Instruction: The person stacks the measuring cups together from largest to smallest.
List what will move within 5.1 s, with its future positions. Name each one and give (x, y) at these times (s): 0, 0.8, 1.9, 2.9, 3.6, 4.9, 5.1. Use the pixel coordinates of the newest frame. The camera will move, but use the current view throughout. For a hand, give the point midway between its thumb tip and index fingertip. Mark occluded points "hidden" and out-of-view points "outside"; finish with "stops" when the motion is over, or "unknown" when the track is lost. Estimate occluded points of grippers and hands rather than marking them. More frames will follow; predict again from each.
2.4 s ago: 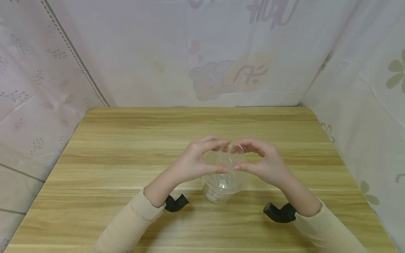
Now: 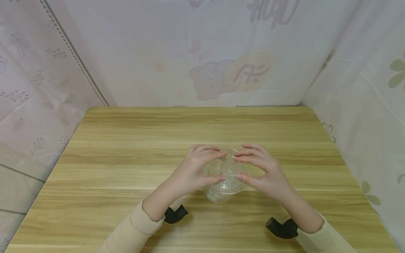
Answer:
medium clear measuring cup: (228, 171) (227, 172) (225, 174) (225, 176) (225, 177) (222, 179) (222, 179)
left hand: (232, 167) (232, 165) (233, 163) (238, 168) (239, 169) (229, 155) (227, 152)
right hand: (241, 169) (241, 169) (241, 172) (239, 173) (240, 175) (242, 156) (244, 150)

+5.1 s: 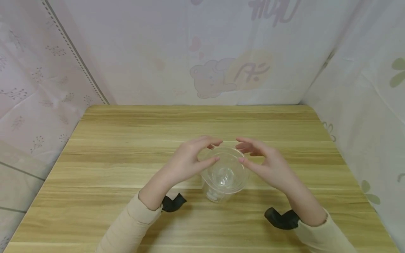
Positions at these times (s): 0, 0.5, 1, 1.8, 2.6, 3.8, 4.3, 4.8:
small clear measuring cup: hidden hidden (198, 166) (198, 166) (197, 165) (199, 160) (201, 155) (205, 149)
left hand: (228, 151) (217, 143) (204, 142) (203, 160) (206, 163) (208, 160) (208, 155) (210, 148)
right hand: (244, 149) (249, 141) (238, 141) (222, 155) (216, 156) (212, 156) (213, 151) (217, 146)

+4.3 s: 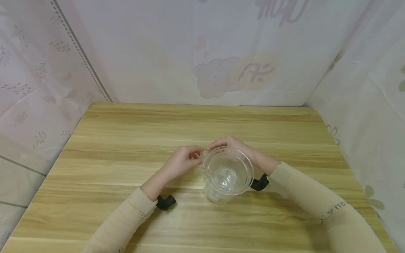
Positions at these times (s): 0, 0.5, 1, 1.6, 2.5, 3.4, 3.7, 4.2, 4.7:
small clear measuring cup: (204, 155) (208, 149) (211, 143) (215, 138) (221, 133) (229, 145) (229, 148) stops
left hand: (212, 156) (213, 148) (215, 142) (219, 136) (224, 132) (231, 147) (231, 150) stops
right hand: (217, 152) (221, 146) (223, 141) (227, 135) (233, 132) (242, 146) (243, 149) stops

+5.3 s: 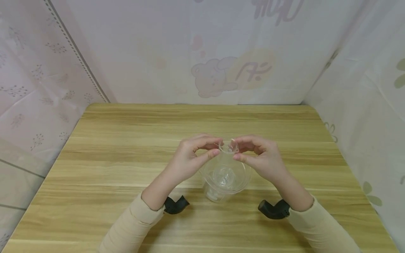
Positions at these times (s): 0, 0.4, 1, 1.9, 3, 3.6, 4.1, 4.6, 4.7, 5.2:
small clear measuring cup: (228, 149) (227, 148) (227, 148) (228, 151) (229, 156) (228, 159) (228, 161) (228, 164) (228, 165) (226, 169)
left hand: (228, 147) (227, 148) (228, 149) (233, 153) (230, 155) (233, 155) (233, 159) (233, 161) (233, 162) (232, 166)
right hand: (240, 150) (239, 148) (239, 148) (240, 153) (239, 159) (240, 159) (241, 162) (241, 164) (241, 165) (239, 169)

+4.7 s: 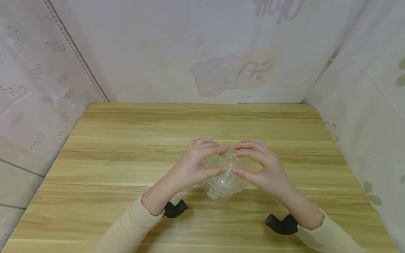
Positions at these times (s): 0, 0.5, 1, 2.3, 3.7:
small clear measuring cup: (228, 164) (227, 169) (226, 171) (226, 172) (224, 176)
left hand: (233, 162) (233, 166) (231, 169) (229, 173) unknown
right hand: (241, 165) (239, 169) (239, 173) (239, 179) unknown

